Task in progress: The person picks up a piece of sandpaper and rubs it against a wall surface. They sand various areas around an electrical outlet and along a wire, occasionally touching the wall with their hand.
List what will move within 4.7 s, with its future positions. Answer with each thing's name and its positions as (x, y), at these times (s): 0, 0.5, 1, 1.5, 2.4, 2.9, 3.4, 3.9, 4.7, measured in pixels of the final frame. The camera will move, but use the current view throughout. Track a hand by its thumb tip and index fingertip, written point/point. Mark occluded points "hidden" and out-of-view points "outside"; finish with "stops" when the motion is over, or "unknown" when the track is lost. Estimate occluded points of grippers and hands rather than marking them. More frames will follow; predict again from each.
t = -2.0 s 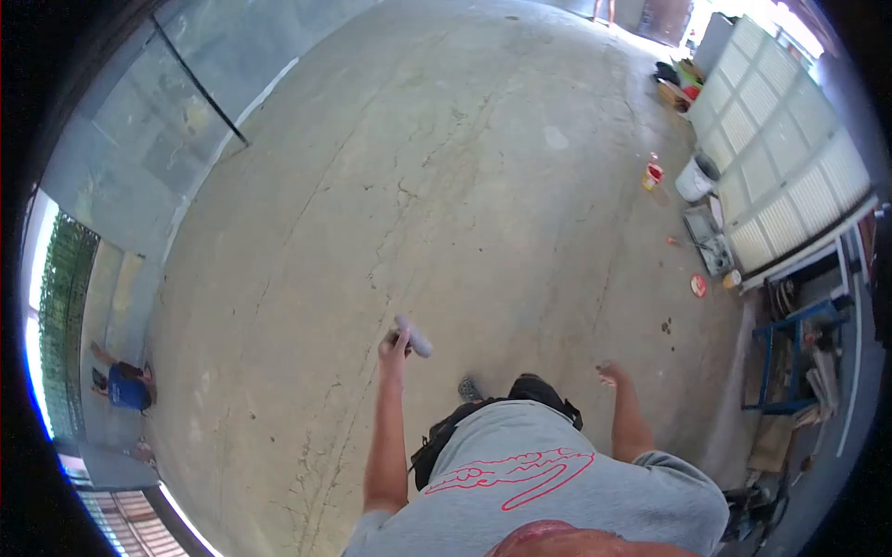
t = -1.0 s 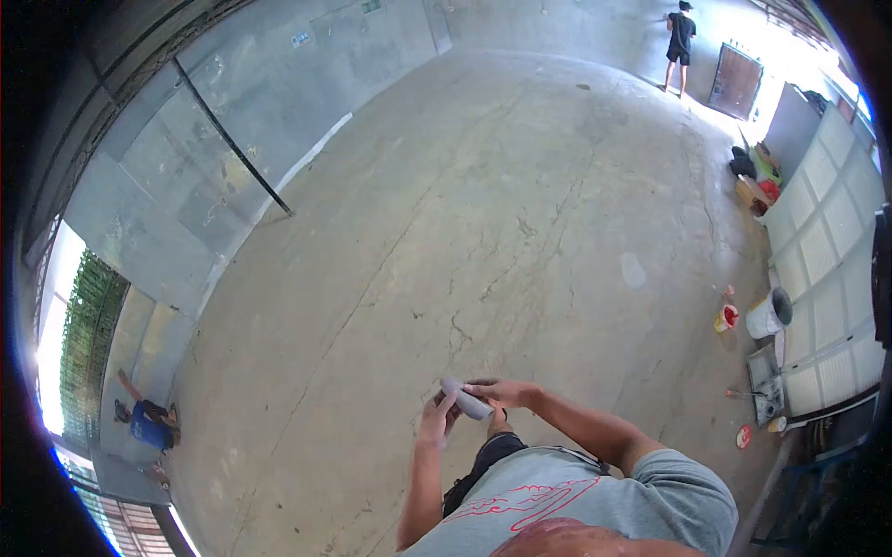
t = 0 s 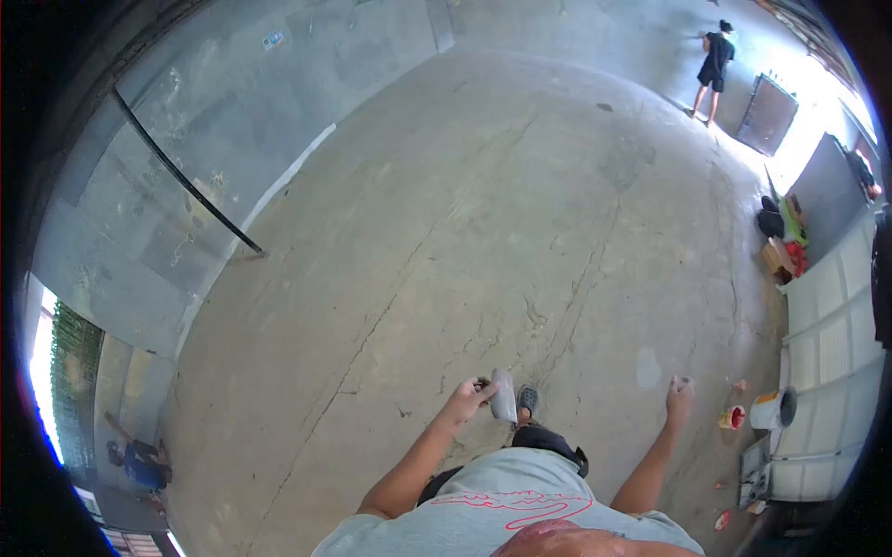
folded gray sandpaper: (503, 395) (471, 250) (483, 152) (483, 105) (464, 62) (476, 34) (455, 14) outside outside
left hand: (498, 385)/(496, 387) (462, 241)/(465, 247) (478, 144)/(481, 150) (478, 102)/(480, 106) (458, 51)/(463, 57) (468, 31)/(470, 34) (452, 15)/(451, 17) outside outside
right hand: (668, 375)/(676, 375) (497, 250)/(490, 244) (534, 147)/(536, 149) (506, 95)/(505, 104) (465, 63)/(464, 71) (478, 34)/(478, 38) (460, 10)/(460, 12) outside outside

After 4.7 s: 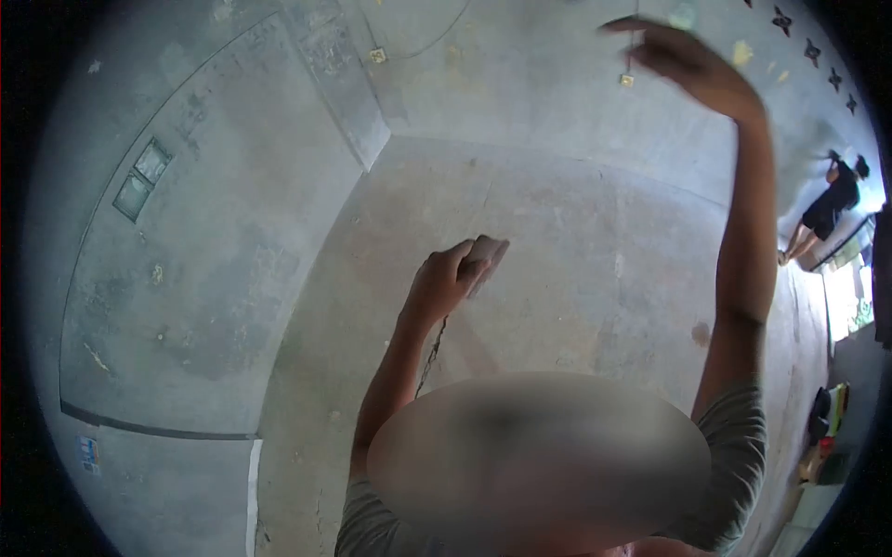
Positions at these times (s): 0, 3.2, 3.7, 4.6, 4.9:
folded gray sandpaper: (485, 262) (495, 113) (493, 30) (512, 106) (527, 75)
left hand: (479, 255)/(464, 249) (496, 106)/(494, 111) (495, 32)/(494, 34) (518, 99)/(514, 106) (528, 71)/(527, 76)
right hand: (644, 71)/(627, 50) outside (503, 96)/(507, 102) (526, 63)/(527, 69) (528, 87)/(527, 95)

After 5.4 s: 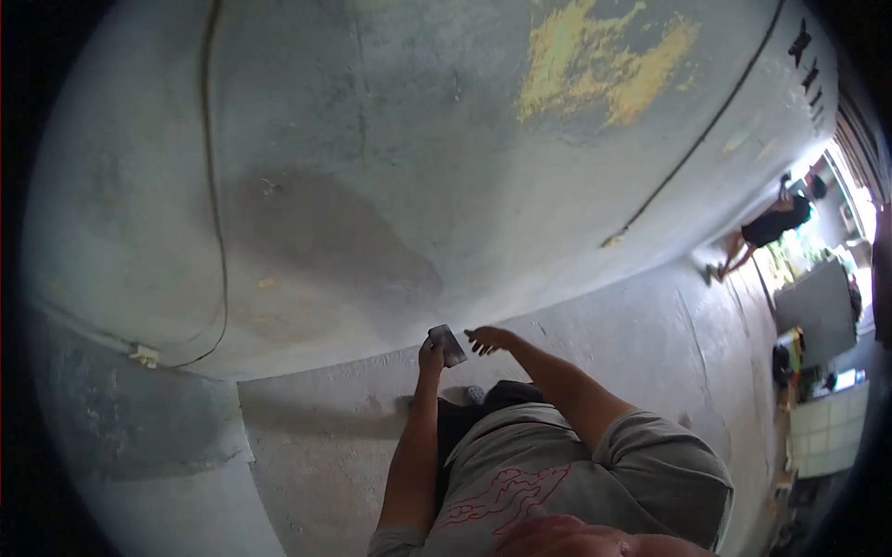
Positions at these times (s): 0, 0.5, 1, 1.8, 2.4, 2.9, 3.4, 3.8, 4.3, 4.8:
folded gray sandpaper: (447, 345) (383, 270) (306, 54) (257, 96) (308, 98) (297, 121) (266, 64) outside (181, 120) (170, 126)
left hand: (442, 338)/(442, 340) (391, 284)/(381, 275) (364, 78)/(341, 42) (293, 115)/(256, 88) (357, 130)/(322, 91) (344, 142)/(310, 107) (338, 93)/(289, 64) (274, 3)/outside (243, 94)/(186, 104) (219, 120)/(174, 126)
right hand: (464, 329)/(468, 343) (418, 297)/(414, 305) (461, 323)/(461, 333) (424, 298)/(419, 310) (437, 312)/(431, 322) (539, 253)/(529, 264) (509, 267)/(505, 279) (504, 267)/(501, 277) (470, 290)/(471, 300) (436, 303)/(434, 314)

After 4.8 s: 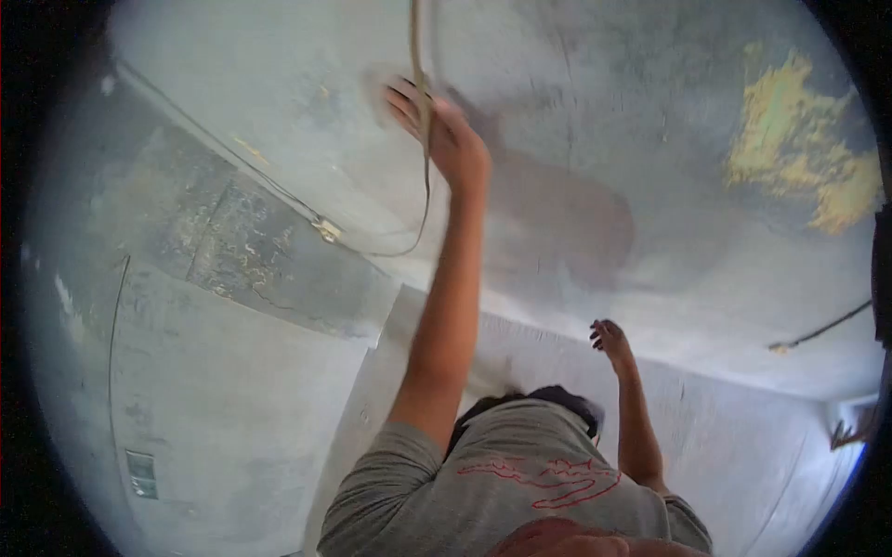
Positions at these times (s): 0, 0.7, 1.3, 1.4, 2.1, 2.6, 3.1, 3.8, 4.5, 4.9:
folded gray sandpaper: (396, 95) (398, 123) (425, 137) (376, 103) (372, 29) (473, 63) (477, 129) (436, 71) outside (484, 49)
left hand: (445, 104)/(401, 93) (450, 124)/(404, 112) (485, 143)/(429, 129) (441, 104)/(388, 96) (459, 53)/(400, 11) (528, 136)/(515, 70) (511, 185)/(497, 133) (480, 136)/(445, 76) (518, 40)/outside unknown
right hand: (600, 323)/(594, 332) (633, 364)/(626, 368) (634, 363)/(627, 368) (634, 365)/(627, 371) (640, 334)/(634, 341) (565, 369)/(561, 376) (547, 385)/(543, 388) (536, 377)/(534, 380) (589, 400)/(586, 402) (640, 394)/(635, 399)

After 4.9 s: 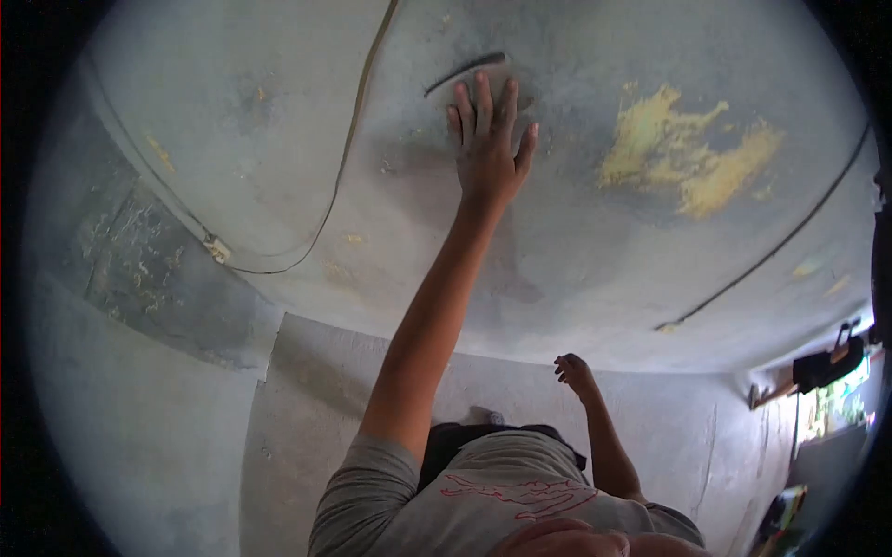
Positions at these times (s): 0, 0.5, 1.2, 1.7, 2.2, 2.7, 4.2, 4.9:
folded gray sandpaper: (469, 57) (492, 117) (485, 146) (498, 127) (424, 314) (264, 216) (269, 185) (246, 205)
right hand: (560, 358)/(556, 364) (544, 339)/(540, 343) (548, 340)/(543, 341) (546, 331)/(543, 338) (426, 320)/(425, 309) (270, 229)/(264, 213) (256, 196)/(268, 189) (233, 202)/(254, 207)

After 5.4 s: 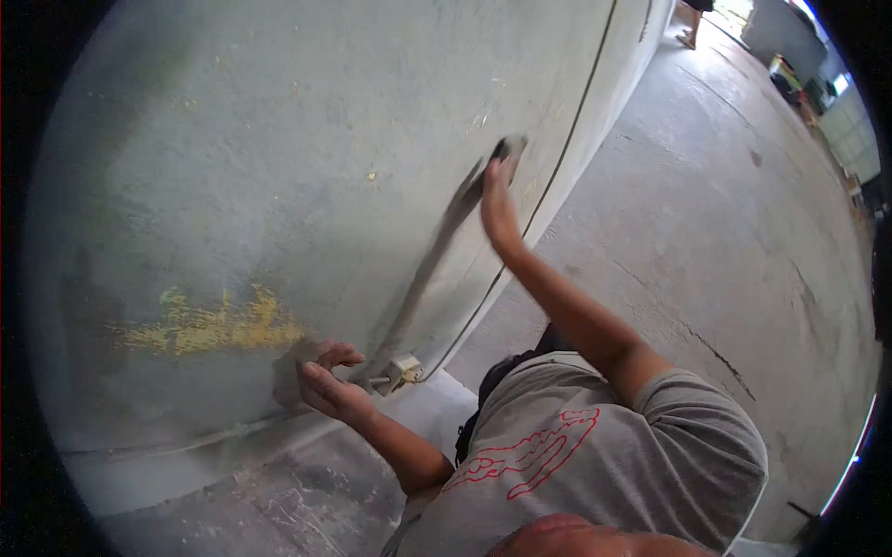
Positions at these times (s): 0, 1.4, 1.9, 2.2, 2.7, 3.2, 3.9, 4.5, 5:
folded gray sandpaper: (509, 156) (544, 97) (494, 139) (492, 152) (495, 179) (483, 184) (530, 141) (545, 118) (533, 121)
left hand: (307, 367)/(331, 345) (434, 299)/(370, 326) (319, 398)/(268, 377) (322, 333)/(343, 322) (321, 324)/(341, 311) (328, 316)/(339, 302) (350, 336)/(361, 320) (461, 271)/(458, 266) (511, 295)/(497, 294)
right hand: (498, 165)/(511, 156) (534, 121)/(526, 102) (487, 174)/(489, 127) (479, 186)/(489, 147) (480, 205)/(494, 178) (474, 205)/(490, 176) (515, 150)/(524, 136) (535, 133)/(543, 113) (529, 145)/(530, 113)

